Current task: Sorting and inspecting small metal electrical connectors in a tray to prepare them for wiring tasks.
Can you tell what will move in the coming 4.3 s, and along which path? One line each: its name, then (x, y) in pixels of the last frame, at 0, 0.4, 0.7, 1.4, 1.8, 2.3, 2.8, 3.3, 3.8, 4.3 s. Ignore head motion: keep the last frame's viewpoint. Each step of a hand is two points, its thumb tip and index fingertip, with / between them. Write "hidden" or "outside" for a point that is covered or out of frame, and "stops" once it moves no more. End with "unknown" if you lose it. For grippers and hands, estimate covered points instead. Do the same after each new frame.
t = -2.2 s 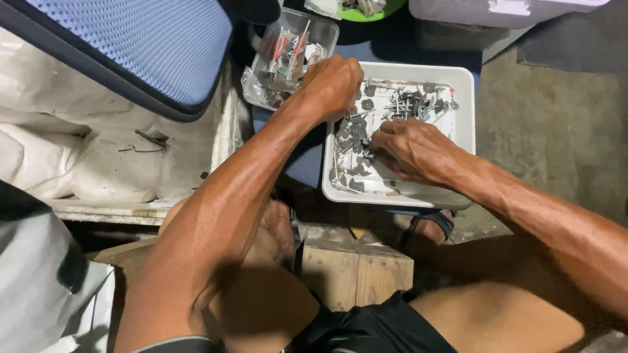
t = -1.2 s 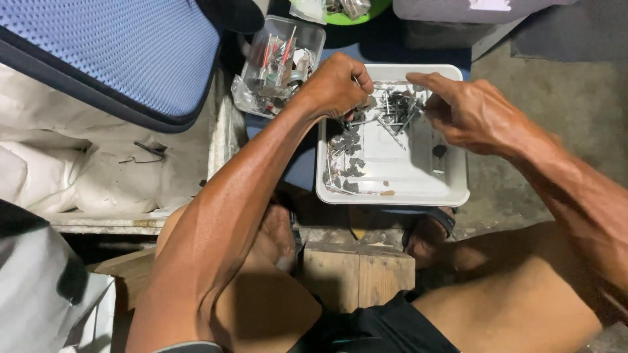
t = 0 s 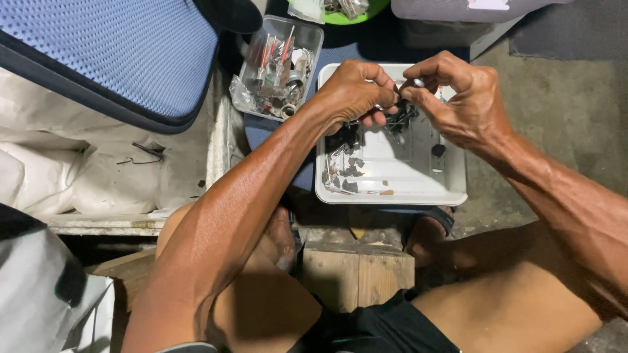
bunch of metal nails: (379, 105) (379, 97) (374, 93) (363, 84) (357, 79) (364, 82) (381, 82) (386, 102) (394, 87) (382, 72)
umbrella-head metal nail: (416, 83) (401, 87) hidden hidden hidden hidden hidden hidden hidden hidden
umbrella-head metal nail: hidden hidden hidden hidden hidden (405, 108) (403, 97) (400, 89) (409, 73) (427, 92)
left hand: (394, 100)/(392, 95) (387, 83)/(390, 82) (329, 91)/(347, 100) (339, 92)/(350, 99) (357, 99)/(367, 98) (371, 101)/(376, 98) (385, 93)/(390, 99) (392, 90)/(393, 90) (402, 71)/(401, 70) (396, 80)/(396, 85)
right hand: (406, 89)/(410, 78) (404, 84)/(399, 74) (416, 109)/(413, 106) (413, 128)/(406, 117) (415, 134)/(418, 133) (413, 117)/(420, 116) (414, 99)/(416, 105) (401, 94)/(409, 94) (418, 79)/(411, 66) (419, 104)/(427, 96)

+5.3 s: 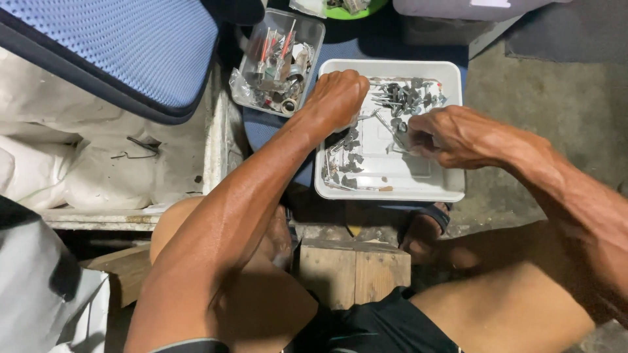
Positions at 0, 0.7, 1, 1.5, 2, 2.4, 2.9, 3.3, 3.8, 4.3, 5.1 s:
bunch of metal nails: hidden hidden (353, 67) (356, 70) (359, 73) (362, 75) (366, 75) (368, 75) (370, 74) (394, 81) hidden
umbrella-head metal nail: hidden hidden hidden hidden hidden hidden (418, 81) (418, 83) (427, 59) (414, 69) (409, 85)
left hand: (336, 89)/(350, 103) (349, 76)/(352, 73) (354, 81)/(363, 74) (371, 84)/(367, 88) (368, 90)/(366, 90) (369, 88)/(372, 80) (365, 84)/(371, 85) (378, 89)/(380, 82) (380, 91)/(383, 86) (396, 85)/(400, 81) (386, 67)/(388, 72)
right hand: (424, 148)/(423, 149) (381, 126)/(384, 129) (401, 118)/(403, 118) (432, 103)/(417, 96) (413, 126)/(416, 130) (427, 112)/(408, 80) (454, 88)/(440, 84) (419, 91)/(433, 79) (422, 62)/(424, 51) (417, 70)/(416, 61) (416, 89)/(412, 79)

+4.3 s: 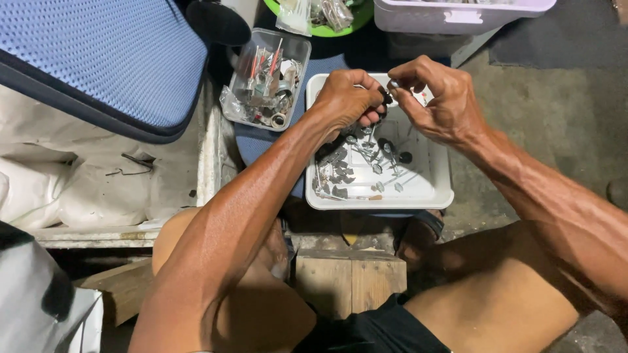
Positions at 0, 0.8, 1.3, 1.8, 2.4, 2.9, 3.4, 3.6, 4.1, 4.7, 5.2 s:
umbrella-head metal nail: (394, 85) (391, 100) hidden hidden hidden hidden hidden hidden hidden hidden hidden
umbrella-head metal nail: hidden hidden hidden hidden (396, 115) (393, 113) (396, 96) (393, 93) (401, 67) (392, 90) (390, 78)
left hand: (380, 100)/(383, 95) (370, 83)/(371, 88) (346, 101)/(352, 106) (340, 105)/(342, 106) (357, 106)/(352, 103) (349, 100)/(349, 104) (387, 95)/(374, 113) (390, 84)/(390, 95) (381, 78)/(376, 80) (384, 89)/(387, 93) (381, 75)/(380, 79)
right hand: (398, 86)/(396, 78) (399, 102)/(395, 93) (404, 105)/(400, 100) (417, 108)/(415, 105) (412, 125)/(408, 121) (405, 118)/(395, 106) (410, 98)/(407, 94) (405, 90)/(405, 89) (419, 73)/(408, 66) (408, 100)/(399, 96) (393, 80)/(392, 73)

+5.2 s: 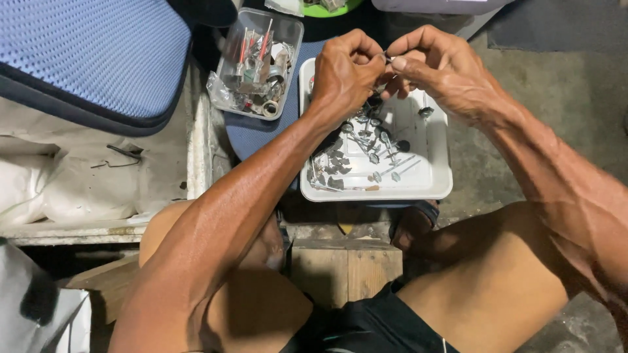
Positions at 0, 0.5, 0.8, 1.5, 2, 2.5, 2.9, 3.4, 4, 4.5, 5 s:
umbrella-head metal nail: (389, 61) (394, 77) (393, 81) hidden hidden hidden hidden hidden hidden hidden hidden
umbrella-head metal nail: hidden hidden hidden hidden hidden hidden hidden hidden hidden (388, 168) (437, 98)
left hand: (379, 58)/(378, 63) (390, 74)/(387, 77) (375, 80)/(376, 80) (338, 92)/(327, 97) (323, 83)/(338, 96) (324, 86)/(339, 95) (330, 82)/(333, 83) (320, 88)/(331, 89) (330, 95)/(327, 94) (335, 106)/(337, 107) (372, 107)/(375, 103)
right hand: (392, 63)/(391, 56) (391, 89)/(399, 73) (405, 89)/(402, 78) (428, 100)/(414, 94) (406, 110)/(402, 116) (391, 120)/(392, 122) (354, 131)/(352, 124) (384, 120)/(380, 120) (416, 113)/(407, 104) (404, 180)/(399, 178) (426, 112)/(424, 102)

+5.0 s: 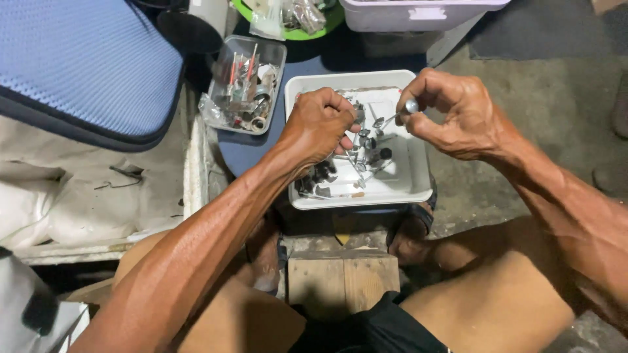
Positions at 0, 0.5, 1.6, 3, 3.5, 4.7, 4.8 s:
umbrella-head metal nail: (408, 108) (385, 104) hidden hidden hidden hidden hidden
umbrella-head metal nail: hidden hidden hidden (372, 124) (377, 111) (374, 131) (369, 125)
left hand: (350, 118)/(354, 115) (359, 111)/(363, 110) (312, 119)/(318, 124) (355, 110)/(355, 106) (371, 110)/(369, 110) (375, 136)/(366, 135) (361, 125)/(363, 129)
right hand: (400, 121)/(397, 112) (386, 108)/(380, 103) (395, 103)/(386, 82) (383, 125)/(380, 125) (384, 119)/(382, 101) (383, 133)/(384, 137) (372, 128)/(376, 135)

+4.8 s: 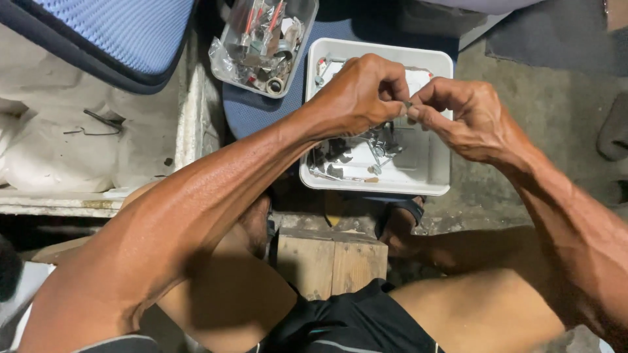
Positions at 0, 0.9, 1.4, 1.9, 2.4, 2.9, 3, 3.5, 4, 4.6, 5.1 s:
umbrella-head metal nail: hidden hidden hidden (403, 115) (421, 93) (428, 101) (428, 103) (400, 153) hidden hidden hidden
left hand: (400, 104)/(402, 109) (366, 122)/(364, 121) (380, 140)/(369, 143) (397, 103)/(367, 112) (405, 93)/(381, 112) (425, 104)/(419, 101) (421, 105)/(414, 104) (362, 96)/(370, 100) (361, 128)/(366, 128) (366, 133)/(365, 134) (377, 135)/(370, 137)
right hand: (412, 110)/(412, 118) (389, 145)/(387, 135) (399, 146)/(395, 143) (407, 119)/(414, 105) (426, 96)/(427, 92) (424, 113)/(435, 95) (428, 109)/(435, 99) (410, 151)/(415, 144) (398, 130)/(394, 120) (411, 140)/(400, 131) (400, 137)/(392, 128)

